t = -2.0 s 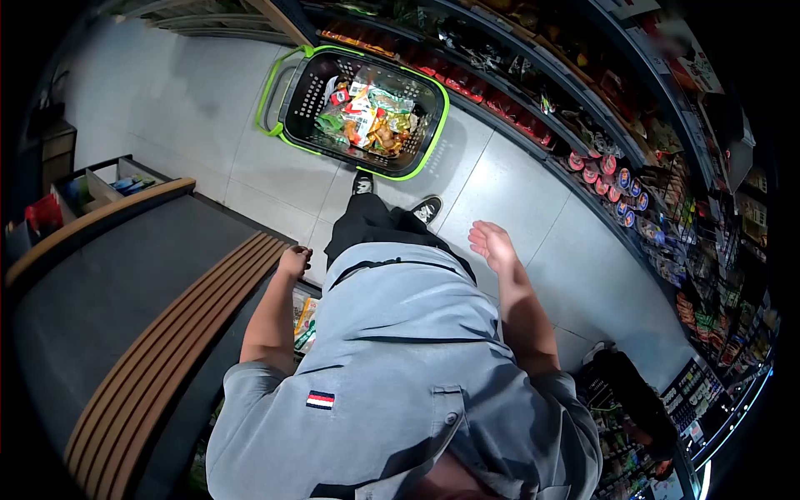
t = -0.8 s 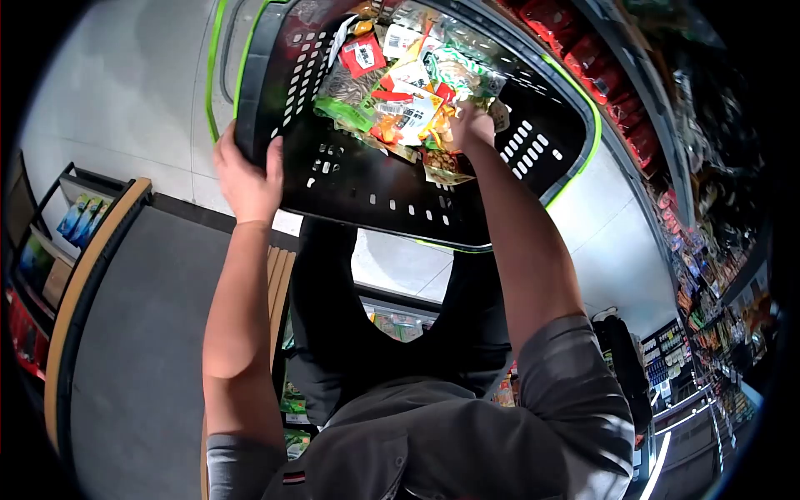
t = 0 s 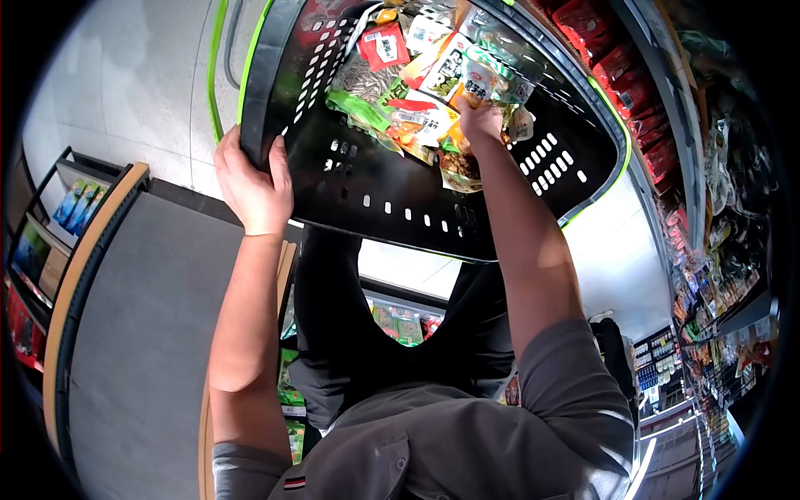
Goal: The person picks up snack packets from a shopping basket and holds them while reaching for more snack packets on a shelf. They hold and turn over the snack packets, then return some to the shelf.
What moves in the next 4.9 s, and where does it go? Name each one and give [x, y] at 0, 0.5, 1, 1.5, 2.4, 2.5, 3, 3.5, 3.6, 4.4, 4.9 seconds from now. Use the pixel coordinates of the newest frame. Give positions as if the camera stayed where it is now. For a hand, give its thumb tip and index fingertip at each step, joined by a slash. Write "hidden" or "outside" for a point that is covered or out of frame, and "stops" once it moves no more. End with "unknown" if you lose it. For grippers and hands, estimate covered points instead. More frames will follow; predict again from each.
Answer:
yellow and white konjac snack packet: [475, 85] [471, 169] [514, 240] [466, 251] [487, 93] [486, 97] [468, 88] [468, 108] [467, 126] [427, 212] [406, 262]
red snack pouch with clear window: hidden [448, 142] [448, 142] [406, 179] [385, 140] [383, 139] [398, 100] stops
bunch of blue, red and white snack packets: hidden hidden hidden hidden hidden hidden [527, 91] [527, 91] [527, 91] [527, 91] [500, 106]
left hand: [280, 139]/[240, 127] [280, 140]/[241, 127] [385, 206]/[361, 172] [409, 168]/[400, 150] [381, 127]/[371, 113] [377, 130]/[366, 117] [364, 118]/[341, 114] [436, 143]/[422, 135] [464, 157]/[428, 127] [445, 199]/[443, 168] [408, 269]/[431, 236]
right hand: [452, 95]/[472, 104] [457, 171]/[460, 163] [507, 243]/[507, 229] [453, 260]/[448, 247] [478, 100]/[508, 101] [476, 95]/[496, 99] [462, 106]/[474, 100] [458, 125]/[460, 121] [463, 156]/[464, 151] [470, 83]/[490, 83] [475, 83]/[511, 86]

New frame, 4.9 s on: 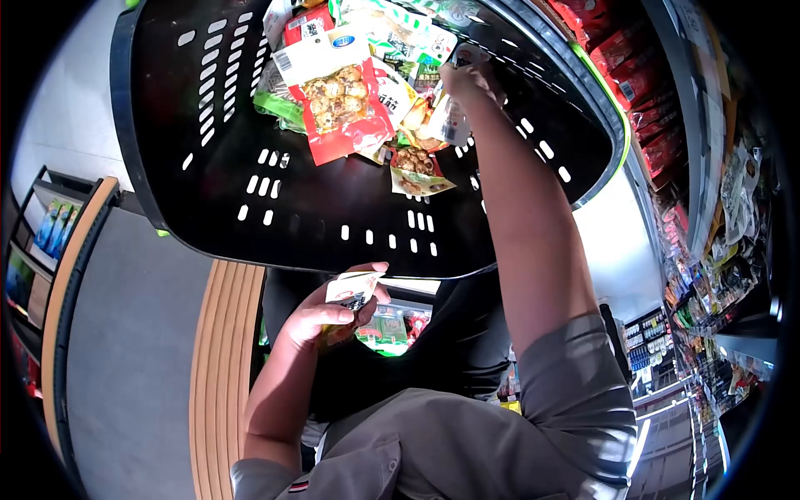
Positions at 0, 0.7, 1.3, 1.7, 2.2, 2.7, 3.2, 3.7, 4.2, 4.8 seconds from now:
yellow and white konjac snack packet: [348, 304] [341, 307] [351, 359] outside outside outside outside hidden outside outside
white and orange chicken snack packet: hidden hidden [475, 329] outside outside outside outside hidden hidden hidden
left hand: [346, 318]/[381, 266] [346, 318]/[382, 271] [372, 372]/[354, 284] outside outside outside unknown
right hand: [441, 68]/[486, 69] [454, 83]/[490, 78] [490, 270]/[505, 217] outside outside unknown

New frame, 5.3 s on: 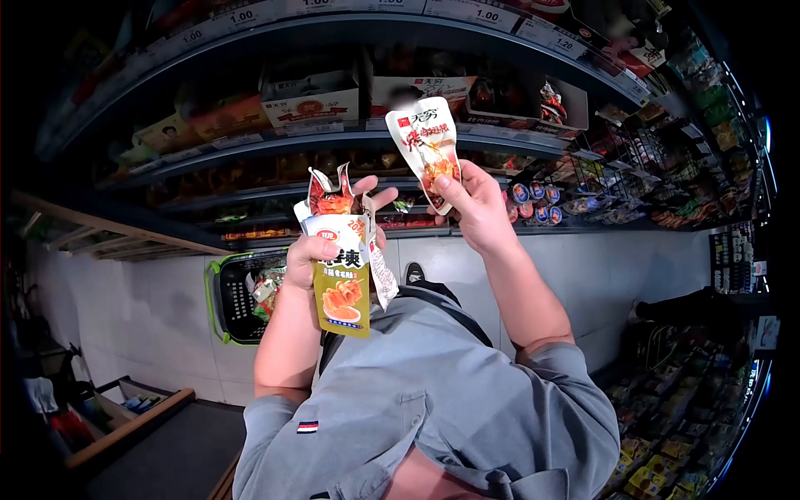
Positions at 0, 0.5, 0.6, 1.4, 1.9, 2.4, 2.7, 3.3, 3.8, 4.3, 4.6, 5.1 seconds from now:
yellow and white konjac snack packet: [341, 275] [366, 266] [373, 264] [395, 238] [397, 236] [396, 230] [416, 228] [442, 220] [359, 169] outside outside outside
bunch of blue, red and white snack packets: [350, 220] [372, 216] [376, 214] [386, 184] [385, 181] [384, 172] [389, 182] [409, 231] [322, 248] [286, 248] [284, 244] [300, 246]
white and orange chicken snack packet: [428, 152] [447, 89] hidden hidden hidden hidden hidden hidden hidden hidden hidden hidden
left hand: [331, 250]/[374, 181] [355, 239]/[388, 185] [363, 237]/[393, 183] [383, 207]/[400, 165] [385, 204]/[398, 162] [384, 201]/[395, 158] [402, 203]/[413, 179] [390, 185]/[431, 185] [311, 225]/[348, 206] [276, 224]/[312, 199] [276, 217]/[313, 199] [289, 219]/[327, 208]
right hand: [440, 176]/[432, 174] [443, 71]/[439, 80] [445, 56]/[437, 57] [432, 53]/[440, 35] [424, 52]/[436, 27] [454, 111]/[464, 95] [424, 248]/[439, 221] [448, 238]/[432, 222] [372, 185]/[357, 177] [362, 10]/[342, 13] [371, 5]/[354, 5] outside

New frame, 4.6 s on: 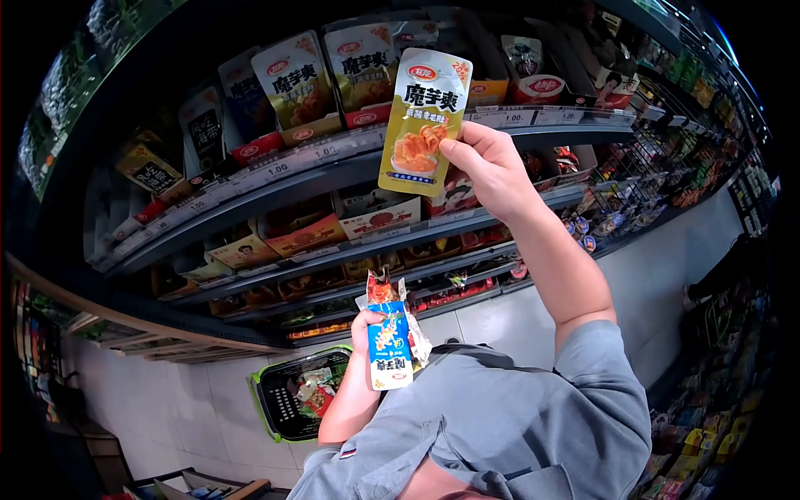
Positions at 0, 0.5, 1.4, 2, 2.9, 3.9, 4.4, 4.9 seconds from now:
yellow and white konjac snack packet: [425, 121] [433, 96] [408, 9] [371, 18] outside [370, 13] [363, 31] [354, 40]
left hand: [378, 317]/[405, 296] [386, 316]/[416, 301] [388, 321]/[417, 304] [387, 323]/[414, 309] stops
right hand: [443, 142]/[424, 139] [451, 115]/[435, 119] [428, 34]/[418, 24] [393, 33]/[390, 27] [409, 27]/[401, 12] [397, 33]/[400, 21] [397, 43]/[390, 34] [388, 53]/[387, 45]

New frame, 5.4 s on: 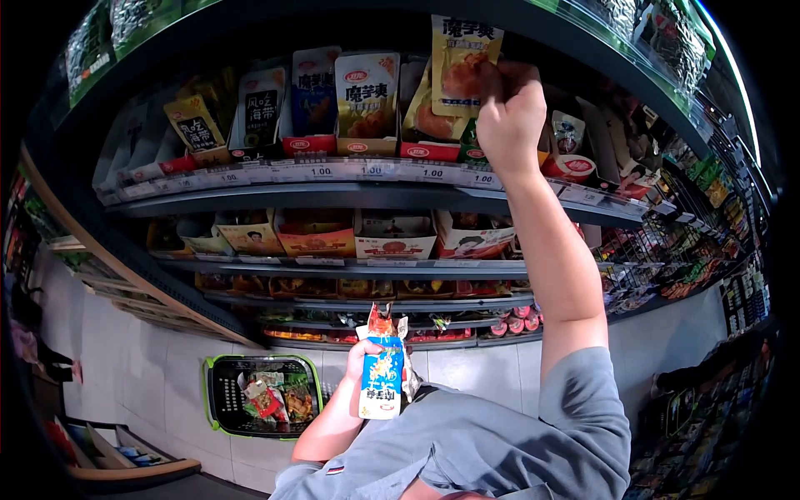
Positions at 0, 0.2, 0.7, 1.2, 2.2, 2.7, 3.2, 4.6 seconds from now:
yellow and white konjac snack packet: [465, 60] [463, 58] [461, 54] [461, 55] [420, 78] [433, 76] [432, 103] [426, 112]
right hand: [487, 74]/[494, 69] [486, 65]/[490, 61] [479, 51]/[489, 53] [479, 51]/[489, 55] [447, 91]/[446, 95] [457, 101]/[456, 96] [454, 124]/[458, 120] [391, 59]/[392, 55]

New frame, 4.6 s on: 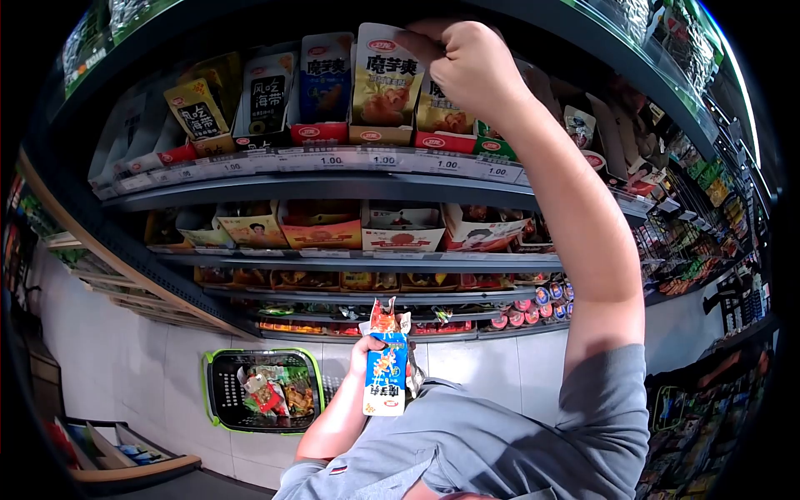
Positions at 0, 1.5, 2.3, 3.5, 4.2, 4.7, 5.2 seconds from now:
bunch of blue, red and white snack packets: [386, 362] [384, 363] [386, 364] [392, 364] [396, 364] [392, 362] [404, 358]
left hand: [378, 343]/[407, 333] [376, 346]/[401, 321] [375, 345]/[407, 336] [381, 346]/[408, 337] [386, 342]/[415, 337] [380, 346]/[409, 327] [394, 340]/[416, 331]
right hand: [410, 46]/[409, 42] [399, 25]/[405, 20] [420, 48]/[419, 32] [454, 98]/[454, 56] [459, 63]/[439, 29] [439, 69]/[435, 42] [418, 359]/[429, 346]

